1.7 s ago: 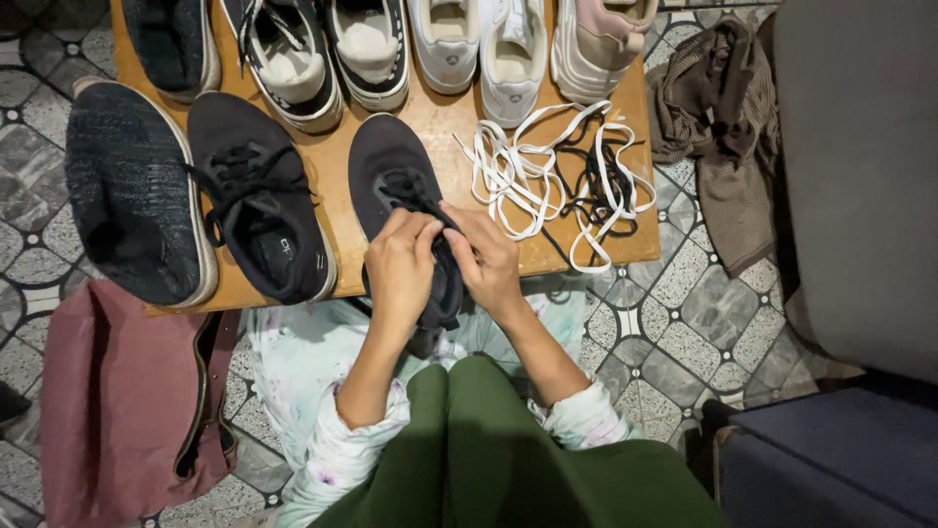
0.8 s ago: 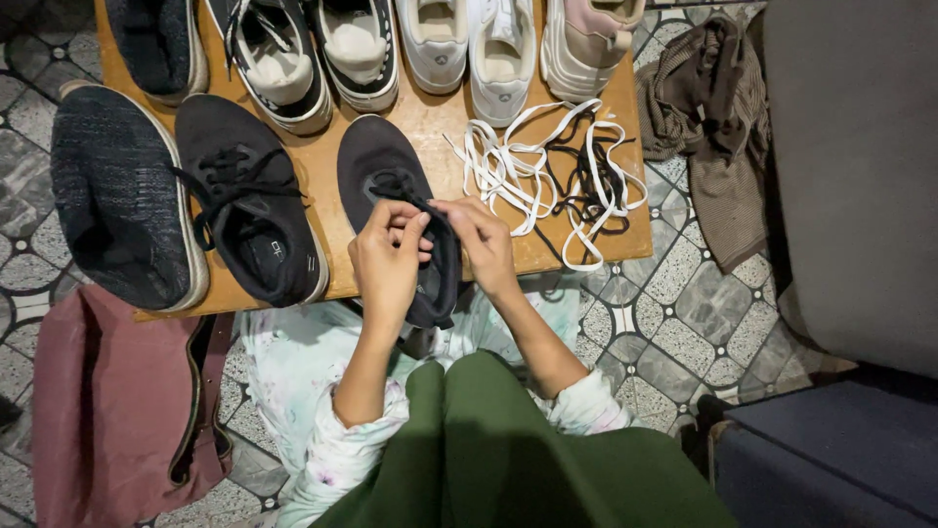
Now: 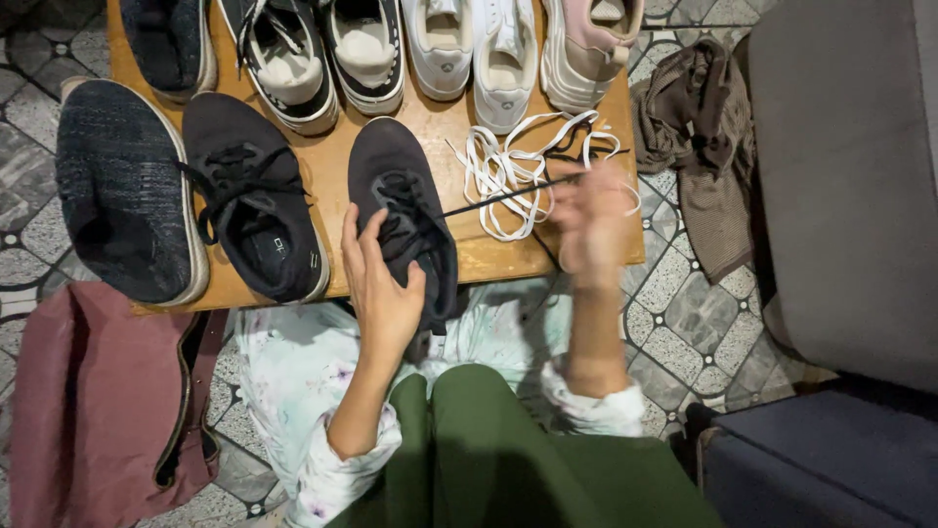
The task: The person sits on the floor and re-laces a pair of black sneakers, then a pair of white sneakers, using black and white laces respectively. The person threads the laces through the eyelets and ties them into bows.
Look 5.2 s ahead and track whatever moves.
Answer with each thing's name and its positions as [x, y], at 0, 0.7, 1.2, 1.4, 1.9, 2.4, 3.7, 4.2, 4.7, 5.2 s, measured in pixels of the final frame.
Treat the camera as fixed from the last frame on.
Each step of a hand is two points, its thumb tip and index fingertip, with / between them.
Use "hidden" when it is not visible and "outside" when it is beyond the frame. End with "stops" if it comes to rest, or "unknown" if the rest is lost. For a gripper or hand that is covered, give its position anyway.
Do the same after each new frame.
black shoelace: [440, 216] [443, 206] [417, 200] [418, 204] [418, 214] [418, 213] [414, 213] [415, 218] [416, 223] [408, 225]
left hand: [413, 265]/[381, 212] [425, 268]/[395, 210] [392, 244]/[376, 215] [388, 240]/[375, 225] [349, 219]/[363, 235] [352, 267]/[357, 267] [399, 253]/[399, 235] [338, 240]/[325, 236] [322, 264]/[304, 257] [303, 298]/[253, 279]
right hand: [595, 179]/[590, 174] [566, 197]/[560, 185] [457, 239]/[458, 232] [459, 243]/[457, 234] [470, 235]/[464, 230] [500, 246]/[499, 233] [433, 243]/[423, 241] [504, 196]/[501, 190] [508, 210]/[505, 201] [439, 270]/[448, 216]

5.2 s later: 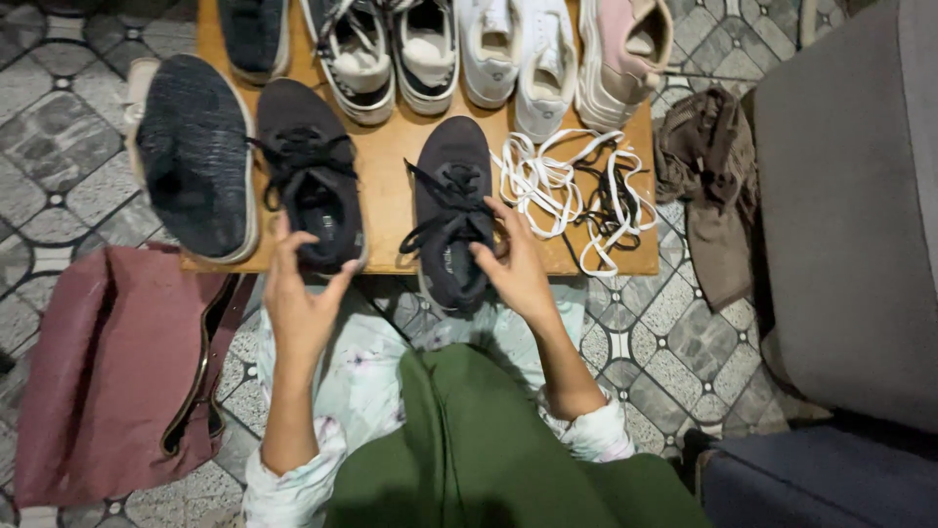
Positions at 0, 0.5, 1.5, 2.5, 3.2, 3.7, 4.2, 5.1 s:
black sneaker: [453, 216] [416, 198] [262, 189] [257, 190] [191, 249] [22, 218] [445, 1] [462, 23]
black sneaker: [309, 176] [309, 181] [346, 179] [352, 221] [304, 277] [205, 246] [530, 54] [523, 32]
white sneaker: [490, 44] [490, 44] [490, 44] [490, 44] outside [365, 214] [369, 194] [369, 180]
white sneaker: [547, 66] [547, 66] [547, 66] [547, 66] outside [439, 207] [434, 220] [434, 220]
black shoelace: [451, 208] [417, 194] [270, 195] [264, 198] [202, 267] [38, 250] outside [466, 1]
left hand: [351, 264]/[310, 239] [345, 285]/[311, 244] [309, 282]/[292, 235] [314, 269]/[278, 231] [251, 349]/[196, 324] [137, 369]/[40, 346] [500, 73]/[480, 40] [440, 225]/[422, 162]
right hand: [476, 252]/[489, 204] [461, 241]/[468, 184] [364, 289]/[351, 251] [515, 127]/[538, 80] [545, 46]/outside [409, 300]/[406, 281] [467, 285]/[480, 246] [474, 268]/[486, 232]

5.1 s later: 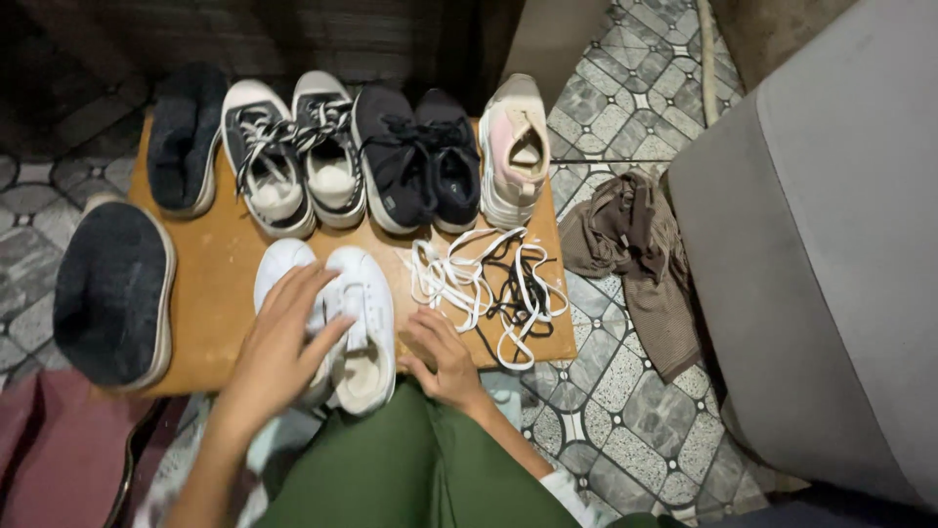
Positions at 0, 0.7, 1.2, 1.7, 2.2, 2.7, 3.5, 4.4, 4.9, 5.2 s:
white sneaker: [284, 293] [288, 319] [256, 313] [245, 279] stops
white shoelace: [451, 276] [451, 276] [451, 276] [451, 276] [451, 276] [440, 204] [418, 233] [409, 102] [626, 157] [486, 207]
left hand: [351, 327]/[333, 273] [308, 388]/[274, 383] [276, 384]/[248, 368] [197, 388]/[190, 370] [313, 208]/[318, 191] [377, 145]/[388, 141] [378, 145]/[383, 151] [345, 70]/[360, 57] [286, 198]/[302, 166] [307, 266]/[312, 232]
right hand: [403, 359]/[410, 324] [419, 358]/[418, 314] [419, 345]/[420, 312] [439, 322]/[432, 310] [468, 253]/[473, 214] [485, 240]/[480, 212] [417, 166]/[419, 145] [441, 83]/[442, 65] [738, 10]/[738, 10] [414, 247]/[411, 244]

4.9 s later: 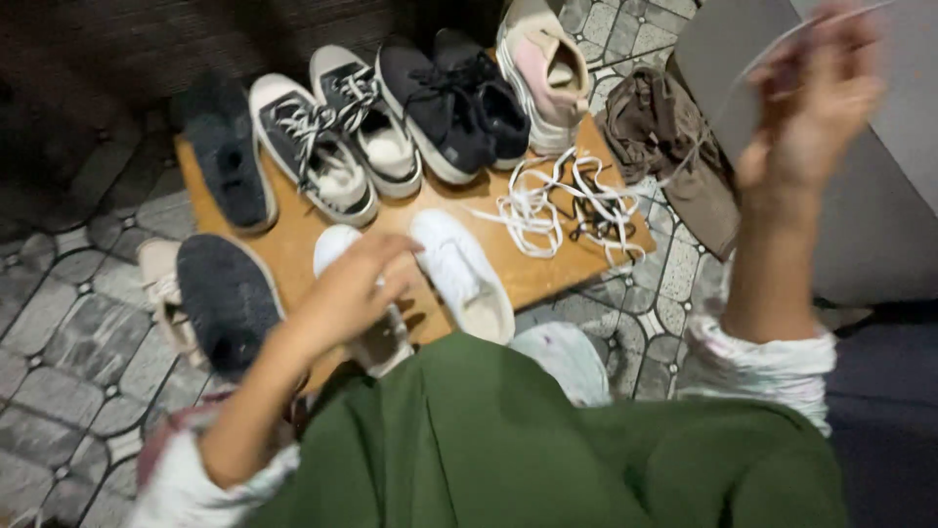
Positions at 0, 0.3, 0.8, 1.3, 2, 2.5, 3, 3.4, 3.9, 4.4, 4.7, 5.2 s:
white sneaker: [462, 276] [462, 276] [439, 346] [441, 351] [434, 357] [430, 383] outside [406, 445] [437, 347] [435, 355] stops
white shoelace: [689, 154] [551, 209] [517, 273] [528, 266] [523, 264] [523, 289] [514, 416] [518, 338] [529, 251] [533, 275] stops
left hand: [415, 285]/[417, 250] [428, 334]/[423, 302] [431, 375]/[423, 330] [433, 369]/[442, 334] [425, 366]/[430, 335] [427, 388]/[427, 352] [378, 522]/[387, 497] [401, 434]/[408, 416] [431, 340]/[433, 329] [431, 336]/[438, 327] stops
right hand: [824, 26]/[821, 23] [511, 287]/[506, 284] [488, 320]/[479, 320] [473, 338]/[469, 330] [461, 349]/[459, 346] [459, 372]/[456, 366] [425, 517]/[423, 510] [453, 428]/[449, 421] [472, 330]/[471, 326] [459, 330]/[454, 321] [458, 338]/[451, 328] [450, 335]/[449, 324]

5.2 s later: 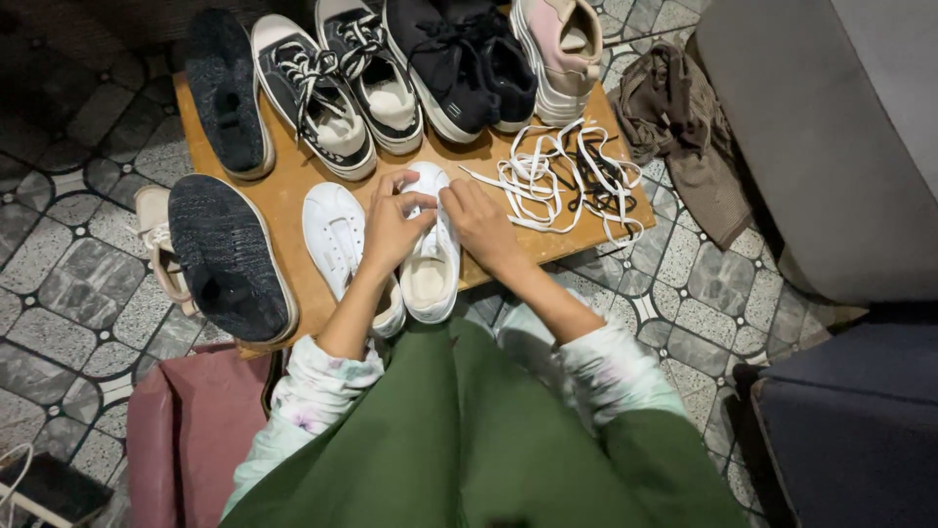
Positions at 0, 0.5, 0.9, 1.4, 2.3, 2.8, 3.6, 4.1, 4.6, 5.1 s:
white shoelace: [533, 186] [534, 193] [531, 194] [527, 195] [525, 195] [350, 235] [439, 209] [409, 215] [447, 213] [504, 199]
left hand: [433, 216]/[433, 204] [436, 215]/[431, 209] [432, 213]/[431, 207] [431, 209]/[425, 199] [417, 201]/[417, 200] [87, 299]/[108, 303] [435, 212]/[425, 205] [371, 224]/[370, 224] [352, 231]/[365, 212] [509, 500]/[547, 515]
right hand: [447, 211]/[447, 198] [454, 201]/[450, 198] [440, 223]/[443, 197] [436, 249]/[454, 177] [448, 248]/[441, 188] [452, 252]/[431, 196] [447, 237]/[462, 178] [447, 246]/[455, 185] [490, 216]/[478, 182] [664, 164]/[658, 136]

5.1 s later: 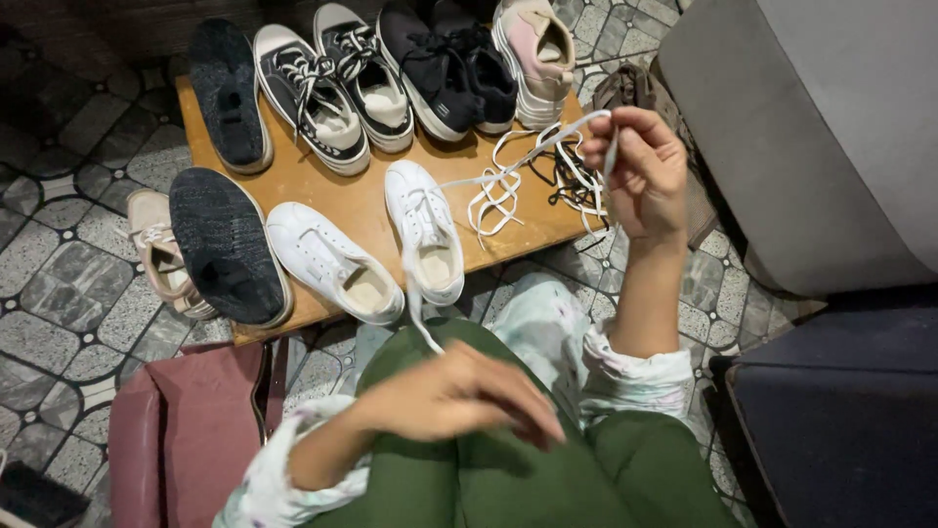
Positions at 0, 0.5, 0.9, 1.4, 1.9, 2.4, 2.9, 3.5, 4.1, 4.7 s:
white sneaker: [424, 233] [424, 233] [424, 233] [424, 233] [424, 233] [428, 227] [426, 227] [414, 225] [408, 217] [426, 225]
white shoelace: [491, 176] [478, 179] [464, 193] [442, 160] [401, 175] [405, 179] [396, 184] [388, 179] [381, 179] [433, 210]
left hand: [506, 424]/[540, 429] [410, 212]/[403, 205] [453, 217]/[451, 183] [352, 147]/[372, 126] [279, 117]/[284, 92] [415, 206]/[380, 183] [415, 220]/[381, 197] [413, 219]/[374, 180] [407, 213]/[378, 180] [407, 208]/[377, 184]
right hand: [627, 139]/[621, 115] [622, 149]/[605, 120] [509, 196]/[496, 174] [545, 187]/[532, 178] [476, 212]/[474, 210] [412, 179]/[411, 174] [408, 193]/[405, 185] [413, 201]/[408, 191] [417, 210]/[417, 204] [497, 245]/[498, 244]

